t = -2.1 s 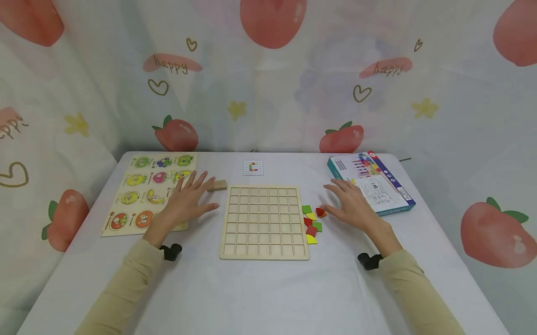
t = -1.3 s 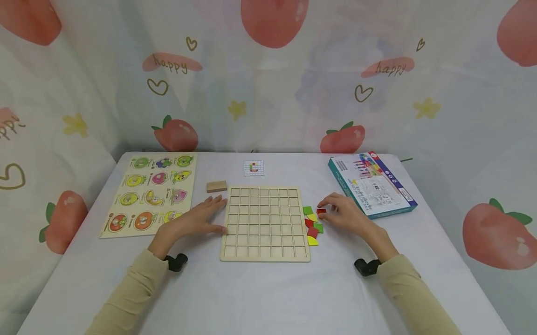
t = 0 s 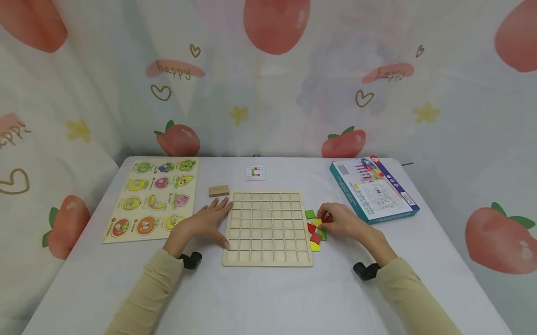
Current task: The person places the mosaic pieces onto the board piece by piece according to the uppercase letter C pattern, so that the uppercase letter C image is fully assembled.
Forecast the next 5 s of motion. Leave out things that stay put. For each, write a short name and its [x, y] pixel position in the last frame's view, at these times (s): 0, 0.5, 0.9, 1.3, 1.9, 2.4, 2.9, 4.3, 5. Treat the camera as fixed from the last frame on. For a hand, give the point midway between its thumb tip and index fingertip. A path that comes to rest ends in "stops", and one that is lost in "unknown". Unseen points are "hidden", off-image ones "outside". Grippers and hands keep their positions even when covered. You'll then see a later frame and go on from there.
yellow quarter-circle mosaic piece: [316, 222] [314, 217] [309, 214] [298, 210] [284, 205] [276, 205] stops
right hand: [326, 223] [322, 217] [315, 212] [305, 208] [290, 202] [283, 202] [284, 203] [316, 225] [320, 235]

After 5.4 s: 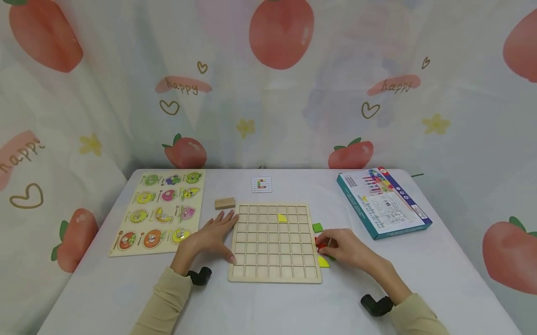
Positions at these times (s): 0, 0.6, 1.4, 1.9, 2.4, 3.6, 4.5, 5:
red square mosaic piece: [321, 245] [308, 237] [284, 218] [274, 215] stops
right hand: [326, 247] [316, 234] [293, 218] [284, 214] [281, 216] [309, 223] [334, 246] [329, 262]

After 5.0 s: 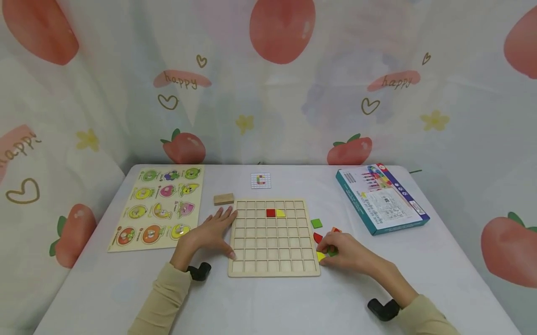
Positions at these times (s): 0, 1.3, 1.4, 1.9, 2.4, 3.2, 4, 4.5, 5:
yellow quarter-circle mosaic piece: [321, 256] [314, 233] [311, 231] [297, 223] [282, 215] [264, 211] stops
right hand: [328, 258] [321, 235] [318, 232] [305, 223] [291, 211] [274, 207] [270, 209] [273, 206] [291, 209]

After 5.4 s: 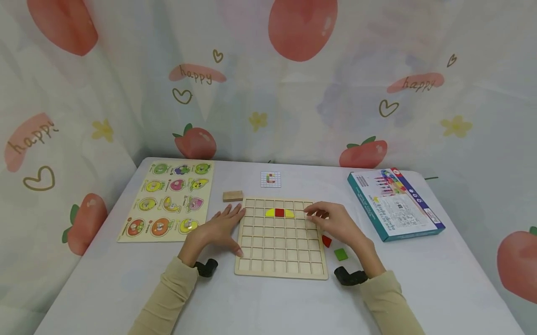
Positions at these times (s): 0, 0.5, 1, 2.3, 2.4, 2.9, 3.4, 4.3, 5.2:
green square mosaic piece: hidden [325, 226] [325, 226] [325, 223] [324, 222] [318, 220] [313, 220] [298, 215] [277, 219]
right hand: [316, 215] [326, 215] [332, 220] [331, 219] [331, 218] [327, 217] [323, 218] [309, 214] [288, 217]

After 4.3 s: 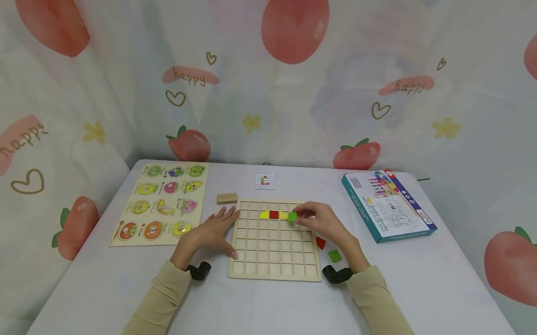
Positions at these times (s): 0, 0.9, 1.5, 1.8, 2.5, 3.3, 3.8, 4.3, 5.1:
green square mosaic piece: [292, 217] [272, 220] [262, 222] stops
right hand: [303, 216] [282, 219] [274, 222] [274, 224] [293, 223] [326, 234] [338, 236] [345, 238] [342, 255]

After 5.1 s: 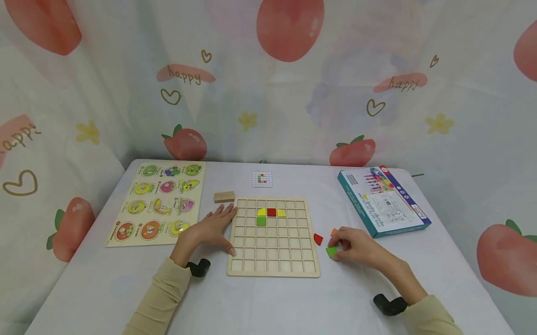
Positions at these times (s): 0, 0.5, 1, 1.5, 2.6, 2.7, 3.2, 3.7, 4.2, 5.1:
green square mosaic piece: [332, 251] [327, 246] [315, 240] [300, 232] [271, 231] [269, 231] [261, 231] stops
right hand: [339, 251] [333, 244] [322, 235] [309, 230] [281, 231] [279, 230] [271, 231] [274, 230] [290, 230] [332, 233]

